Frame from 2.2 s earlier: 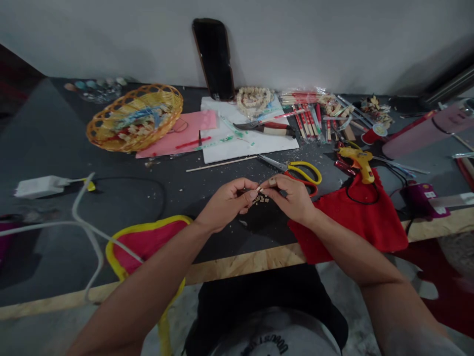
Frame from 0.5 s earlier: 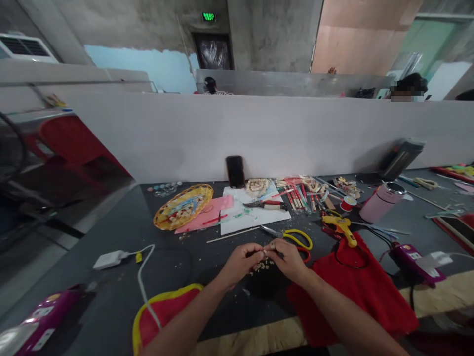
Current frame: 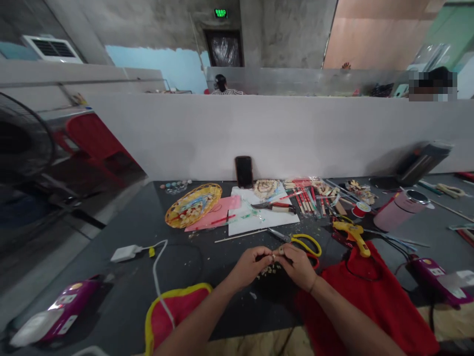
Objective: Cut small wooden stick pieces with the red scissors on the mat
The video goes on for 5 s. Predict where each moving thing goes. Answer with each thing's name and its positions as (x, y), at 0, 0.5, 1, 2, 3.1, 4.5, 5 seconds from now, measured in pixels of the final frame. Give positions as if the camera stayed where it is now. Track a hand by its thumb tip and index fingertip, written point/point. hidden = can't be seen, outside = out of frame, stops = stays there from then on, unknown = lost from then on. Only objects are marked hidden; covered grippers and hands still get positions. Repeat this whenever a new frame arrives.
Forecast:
red-handled scissors: (291, 242) (291, 242) (291, 242) (291, 242) (291, 242) (278, 251) (274, 256)
small wooden stick piece: (273, 255) (273, 257) (272, 258) (273, 257) (272, 254) (256, 241) (255, 248)
left hand: (276, 259)/(275, 265) (275, 261)/(276, 264) (275, 261)/(275, 266) (273, 259)/(274, 262) (270, 255)/(272, 258) (256, 243)/(259, 243) (258, 248)/(263, 253)
right hand: (277, 257)/(275, 261) (277, 258)/(274, 260) (276, 260)/(275, 263) (275, 258)/(274, 260) (275, 255)/(275, 257) (278, 274)/(277, 238) (273, 280)/(271, 245)

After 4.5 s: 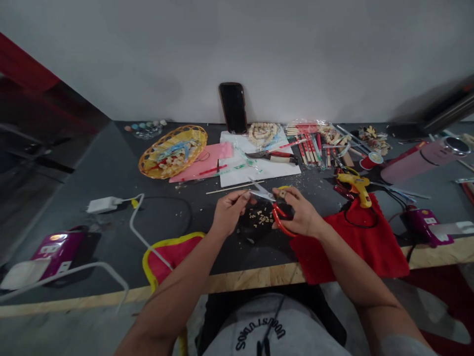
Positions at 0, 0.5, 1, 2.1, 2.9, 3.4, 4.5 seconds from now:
red-handled scissors: (274, 203) (269, 206) (269, 208) (267, 208) (267, 206) (266, 211) (268, 207)
small wooden stick piece: (249, 193) (248, 199) (248, 200) (248, 202) (250, 201) (250, 206) (248, 199)
left hand: (250, 195)/(253, 194) (252, 200)/(257, 204) (252, 200)/(256, 205) (256, 202)/(253, 204) (258, 202)/(254, 203) (257, 208)/(255, 209) (254, 199)/(252, 201)
right hand: (273, 224)/(273, 189) (267, 228)/(266, 196) (265, 224)/(264, 197) (265, 224)/(264, 198) (265, 222)/(264, 197) (263, 228)/(263, 201) (264, 222)/(265, 199)

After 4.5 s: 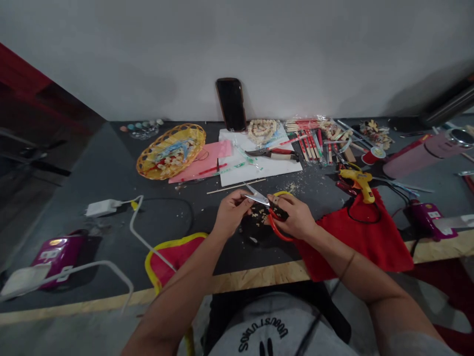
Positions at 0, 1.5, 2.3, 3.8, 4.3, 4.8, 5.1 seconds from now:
red-handled scissors: (270, 206) (268, 211) (269, 207) (269, 207) (269, 209) (283, 194) (291, 188)
small wooden stick piece: (250, 198) (252, 208) (251, 202) (252, 205) (252, 205) (260, 203) (260, 201)
left hand: (256, 198)/(254, 199) (261, 208)/(253, 214) (259, 202)/(255, 202) (260, 204)/(256, 207) (262, 204)/(257, 208) (262, 201)/(260, 206) (261, 200)/(260, 205)
right hand: (266, 221)/(267, 197) (264, 229)/(263, 202) (266, 221)/(267, 198) (266, 221)/(267, 197) (267, 221)/(266, 199) (278, 203)/(281, 184) (292, 195)/(294, 177)

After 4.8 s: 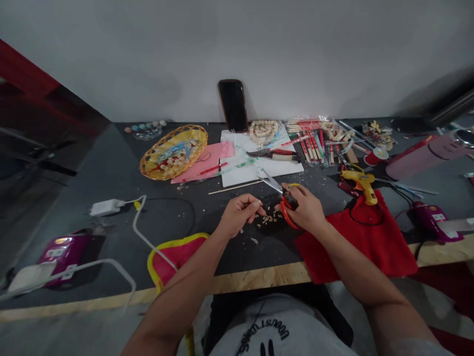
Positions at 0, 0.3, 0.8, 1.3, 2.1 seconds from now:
red-handled scissors: (284, 195) (292, 188) (279, 198) stops
small wooden stick piece: (261, 204) (261, 202) (245, 193) (235, 189) (232, 189)
left hand: (263, 202)/(261, 207) (262, 200)/(260, 205) (250, 191)/(249, 195) (238, 187)/(240, 194) (235, 186)/(237, 192)
right hand: (279, 204)/(282, 184) (293, 196)/(295, 178) (260, 176)/(253, 172) (217, 147)/(215, 148) (247, 166)/(246, 167)

